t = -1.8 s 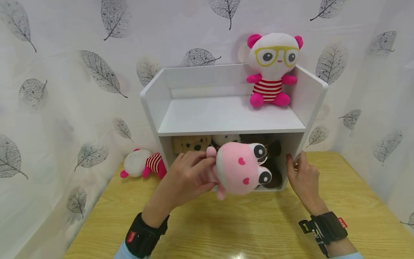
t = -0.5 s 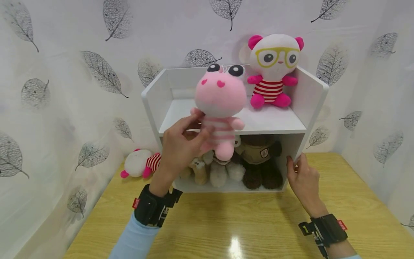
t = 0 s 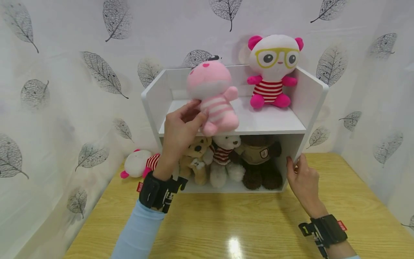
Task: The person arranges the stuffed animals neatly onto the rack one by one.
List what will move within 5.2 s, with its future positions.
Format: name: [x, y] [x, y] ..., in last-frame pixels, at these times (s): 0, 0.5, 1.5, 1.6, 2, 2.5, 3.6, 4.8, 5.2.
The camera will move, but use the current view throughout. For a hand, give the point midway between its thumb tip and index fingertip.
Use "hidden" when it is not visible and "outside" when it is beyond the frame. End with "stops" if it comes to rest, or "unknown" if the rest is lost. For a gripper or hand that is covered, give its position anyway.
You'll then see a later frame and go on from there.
pink hippo plush: [213, 95] [208, 78] [221, 76] [223, 76] [227, 76] stops
left hand: [204, 106] [207, 90] [219, 86] [221, 87] [224, 88] [219, 92] [235, 139] [213, 206] [205, 205]

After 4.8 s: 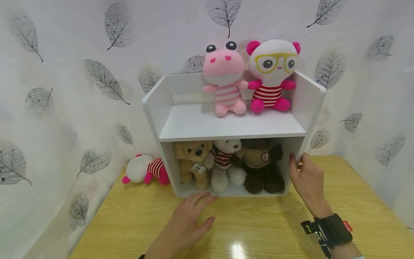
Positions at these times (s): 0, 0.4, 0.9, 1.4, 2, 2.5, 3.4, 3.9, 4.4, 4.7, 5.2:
white and pink panda plush with yellow glasses: [148, 170] [148, 170] [148, 170] [148, 170] [148, 170] [146, 169] [138, 178] [137, 179] [137, 184] stops
left hand: [214, 210] [205, 209] [187, 204] [173, 200] [153, 179] [151, 172] [140, 179] [131, 179] unknown

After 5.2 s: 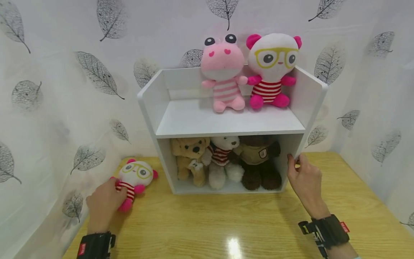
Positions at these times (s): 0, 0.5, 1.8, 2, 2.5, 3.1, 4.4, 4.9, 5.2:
white and pink panda plush with yellow glasses: [132, 183] [134, 183] [124, 185] [121, 190] [148, 204] [173, 200] [183, 147] [179, 125] [172, 103]
left hand: [120, 186] [129, 193] [117, 193] [116, 199] [143, 211] [167, 202] [181, 158] [178, 139] [174, 124]
right hand: [293, 160] [293, 160] [295, 148] [295, 148] [295, 149] [295, 151] stops

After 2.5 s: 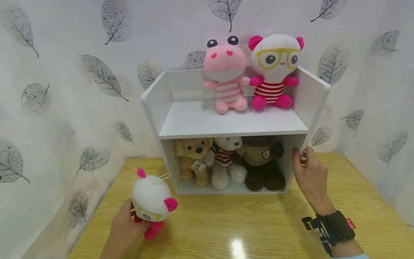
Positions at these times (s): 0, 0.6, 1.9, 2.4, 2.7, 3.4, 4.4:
white and pink panda plush with yellow glasses: [151, 204] [177, 200] [186, 148] [182, 126] [175, 104] [179, 85] [183, 79]
left hand: [147, 211] [171, 202] [184, 158] [181, 140] [177, 125] [186, 100] [183, 93]

